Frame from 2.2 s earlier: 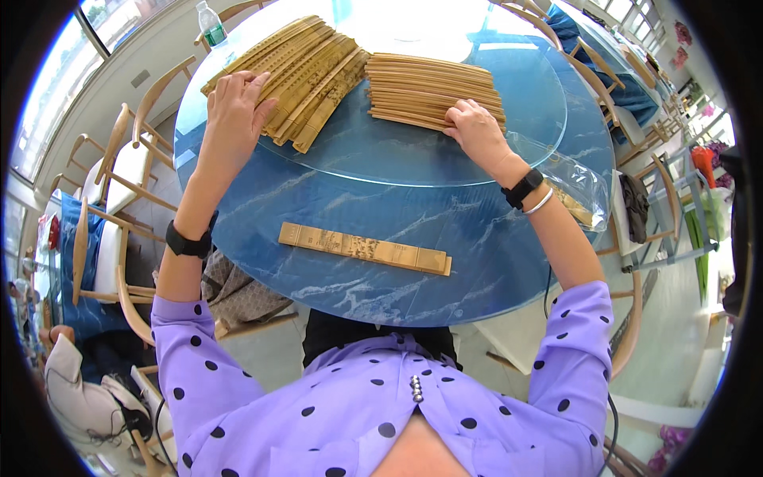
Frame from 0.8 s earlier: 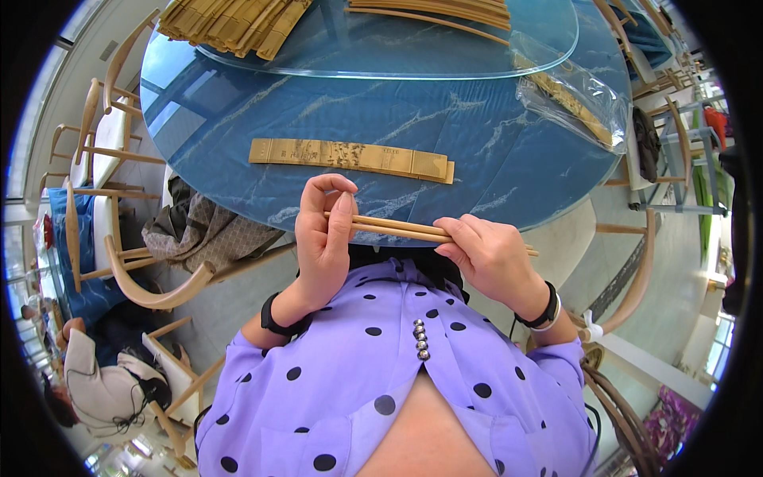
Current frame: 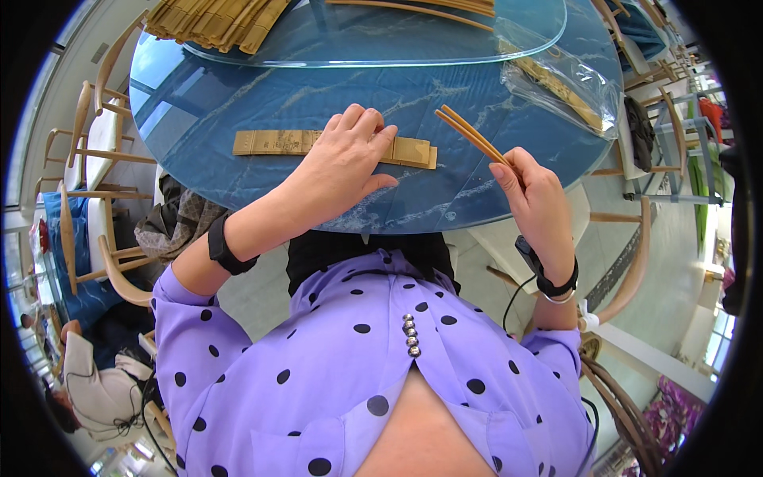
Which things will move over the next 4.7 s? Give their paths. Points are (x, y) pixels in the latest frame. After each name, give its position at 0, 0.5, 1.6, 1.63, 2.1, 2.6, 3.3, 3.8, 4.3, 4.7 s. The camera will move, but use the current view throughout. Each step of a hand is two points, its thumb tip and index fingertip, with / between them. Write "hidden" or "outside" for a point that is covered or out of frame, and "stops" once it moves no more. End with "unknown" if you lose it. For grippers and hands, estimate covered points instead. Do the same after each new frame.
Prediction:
pair of wooden chopsticks: (495, 155) (446, 157) (437, 150) (440, 150) (448, 159) (446, 160) (442, 160) (439, 161) (458, 164) (505, 185)
brown paper chopstick sleeve: (312, 143) (321, 154) (310, 162) (311, 161) (310, 172) (311, 169) (315, 165) (322, 158) (314, 156) (301, 153)
left hand: (391, 170)/(393, 128) (369, 177)/(379, 147) (378, 172)/(375, 160) (379, 172)/(376, 160) (408, 216)/(402, 172) (407, 229)/(404, 187) (406, 204)/(407, 179) (407, 198)/(405, 174) (398, 194)/(403, 160) (382, 179)/(389, 144)
right hand: (487, 165)/(506, 178) (434, 176)/(434, 178) (421, 173)/(420, 167) (421, 173)/(420, 168) (417, 195)/(411, 195) (413, 211)/(408, 205) (409, 197)/(413, 202) (414, 195)/(409, 186) (437, 189)/(442, 179) (482, 193)/(510, 177)

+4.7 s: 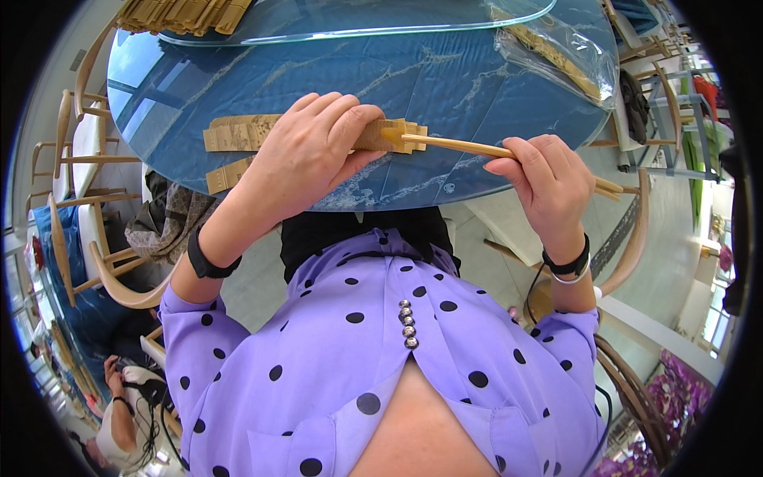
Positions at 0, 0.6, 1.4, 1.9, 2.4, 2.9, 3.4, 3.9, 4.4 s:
pair of wooden chopsticks: (507, 154) (489, 160) (426, 178) (418, 179) (391, 164) (381, 159) (382, 160) (399, 175) (382, 167)
brown paper chopstick sleeve: (284, 130) (284, 128) (283, 112) (283, 109) (250, 116) (248, 108) (256, 107) (263, 112) (241, 115)
left hand: (373, 153)/(379, 114) (380, 161)/(381, 118) (347, 148)/(358, 165) (344, 141)/(363, 155) (298, 128)/(321, 147) (318, 131)/(342, 150) (327, 136)/(346, 142) (302, 120)/(344, 127) (275, 120)/(316, 121)
right hand: (482, 162)/(512, 145) (457, 168)/(475, 143) (415, 183)/(420, 155) (408, 189)/(415, 163) (438, 198)/(453, 191) (430, 197)/(442, 188) (424, 198)/(439, 192) (417, 199)/(432, 190) (417, 200)/(430, 189)

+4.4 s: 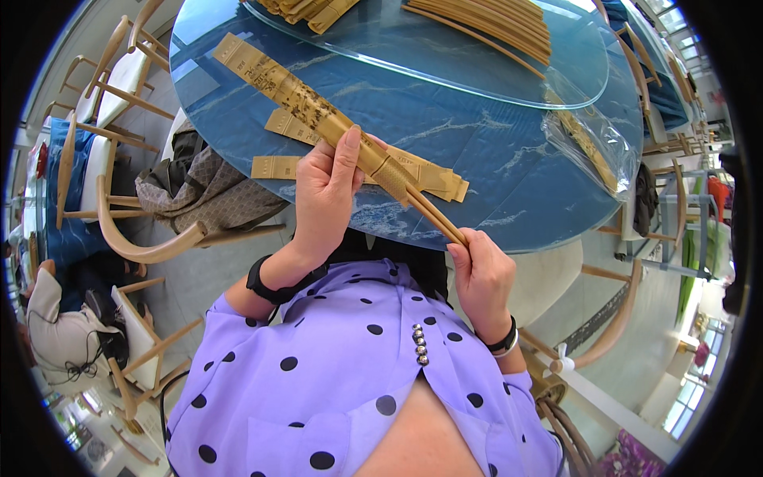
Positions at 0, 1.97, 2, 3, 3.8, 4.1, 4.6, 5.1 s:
pair of wooden chopsticks: (423, 205) (426, 213) (426, 211) (439, 234) (424, 236) (406, 246) (391, 247) hidden
brown paper chopstick sleeve: (322, 116) (330, 107) (331, 107) (360, 125) (359, 133) (361, 139) (363, 141) (371, 140)
left hand: (354, 133)/(385, 147) (345, 118)/(364, 149) (346, 117)/(363, 151) (352, 125)/(368, 160) (348, 112)/(380, 133) (352, 123)/(377, 144) (359, 116)/(375, 141) (369, 122)/(388, 142)
right hand: (446, 242)/(458, 236) (433, 242)/(448, 240) (432, 241)/(447, 240) (426, 244)/(442, 244) (410, 254)/(433, 245) (400, 263)/(425, 248) (393, 263)/(407, 246) (397, 256)/(411, 245)

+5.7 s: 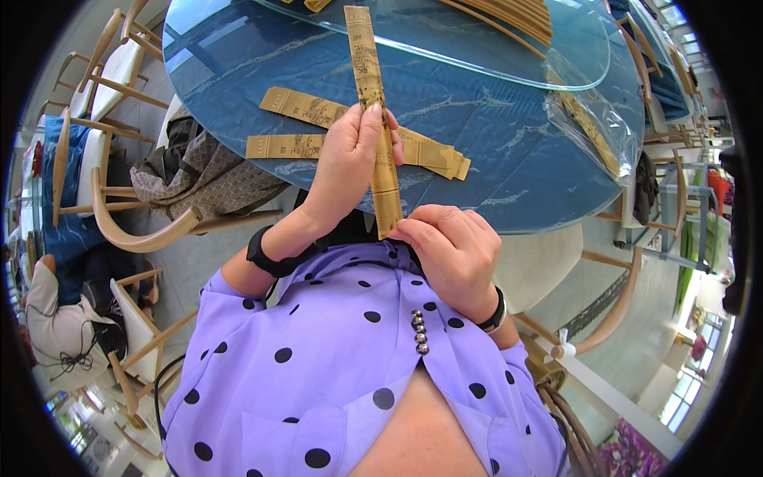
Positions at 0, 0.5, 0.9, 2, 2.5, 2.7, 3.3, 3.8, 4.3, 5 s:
brown paper chopstick sleeve: (376, 119) (373, 111) (401, 86) outside hidden hidden hidden hidden hidden hidden
pair of wooden chopsticks: hidden hidden hidden hidden hidden hidden (477, 19) (487, 31) (499, 55) (468, 196)
left hand: (376, 103)/(394, 127) (373, 102)/(392, 125) (402, 105)/(415, 127) outside (333, 81)/(338, 55) (333, 151)/(336, 128) (342, 177)/(343, 163) (398, 171)/(401, 132) (386, 141)/(390, 100) (415, 178)/(412, 175)
right hand: (402, 236)/(408, 224) (407, 232)/(398, 217) (407, 222)/(404, 199) (450, 194)/(465, 189) (509, 81)/(515, 63) (501, 35)/(510, 21) (492, 29)/(504, 26) (498, 40)/(502, 34) (515, 65)/(513, 59) (446, 206)/(480, 203)

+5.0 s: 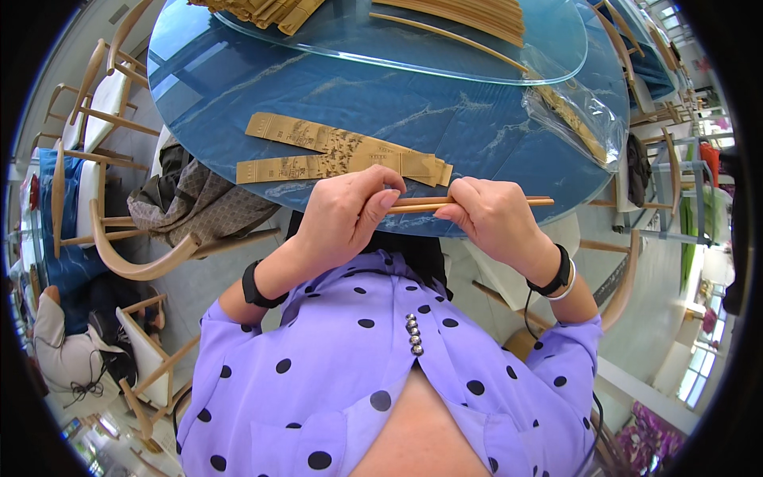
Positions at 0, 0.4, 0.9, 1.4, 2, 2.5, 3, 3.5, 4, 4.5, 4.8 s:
brown paper chopstick sleeve: (328, 166) (328, 166) (302, 154) (342, 157) (340, 176) (340, 179) (342, 176) (341, 179) (328, 171) (322, 167) (322, 162)
pair of wooden chopsticks: (451, 203) (462, 234) (501, 198) (466, 181) (469, 191) (467, 189) (463, 198) (465, 192) (504, 203) (516, 218) (501, 217)
left hand: (397, 190)/(394, 188) (419, 233)/(418, 210) (380, 173)/(385, 148) (425, 215)/(425, 163) (430, 243)/(437, 186) (425, 247)/(431, 197) (425, 249)/(421, 204) (426, 235)/(420, 206) (417, 215)/(415, 180) (411, 210)/(411, 174) (411, 214)/(411, 174)
right hand: (431, 214)/(465, 207) (436, 246)/(470, 239) (480, 204)/(481, 199) (442, 192)/(430, 194) (444, 221)/(433, 218) (438, 223)/(433, 216) (438, 230)/(427, 221) (438, 221)/(440, 224) (471, 213)/(482, 208) (483, 225)/(507, 200) (474, 226)/(494, 203)

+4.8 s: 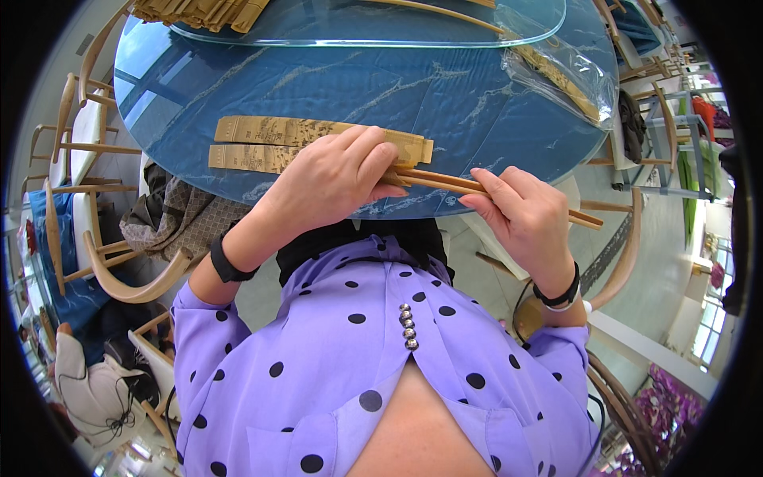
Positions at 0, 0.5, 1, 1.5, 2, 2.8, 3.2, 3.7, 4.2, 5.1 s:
brown paper chopstick sleeve: (290, 160) (311, 108) (294, 121) (290, 128) (298, 129) (259, 120) (255, 119) (272, 124) (277, 126) (273, 134)
pair of wooden chopsticks: (491, 191) (450, 193) (427, 200) (422, 200) (422, 195) (394, 183) (390, 180) (402, 190) (413, 199) (409, 189)
left hand: (394, 198)/(388, 156) (343, 151)/(363, 172) (347, 158)/(362, 173) (331, 150)/(368, 146) (364, 168)/(369, 174) (313, 138)/(345, 140) (311, 143)/(346, 144) (329, 151)/(363, 150) (321, 147)/(359, 146) (272, 134)/(307, 131)
right hand: (463, 203)/(482, 177) (432, 201)/(448, 177) (419, 205)/(424, 183) (415, 206)/(419, 183) (410, 204)/(417, 177) (443, 229)/(449, 206) (439, 226)/(447, 205) (435, 224)/(441, 204) (428, 224)/(436, 202) (428, 212)/(436, 190)

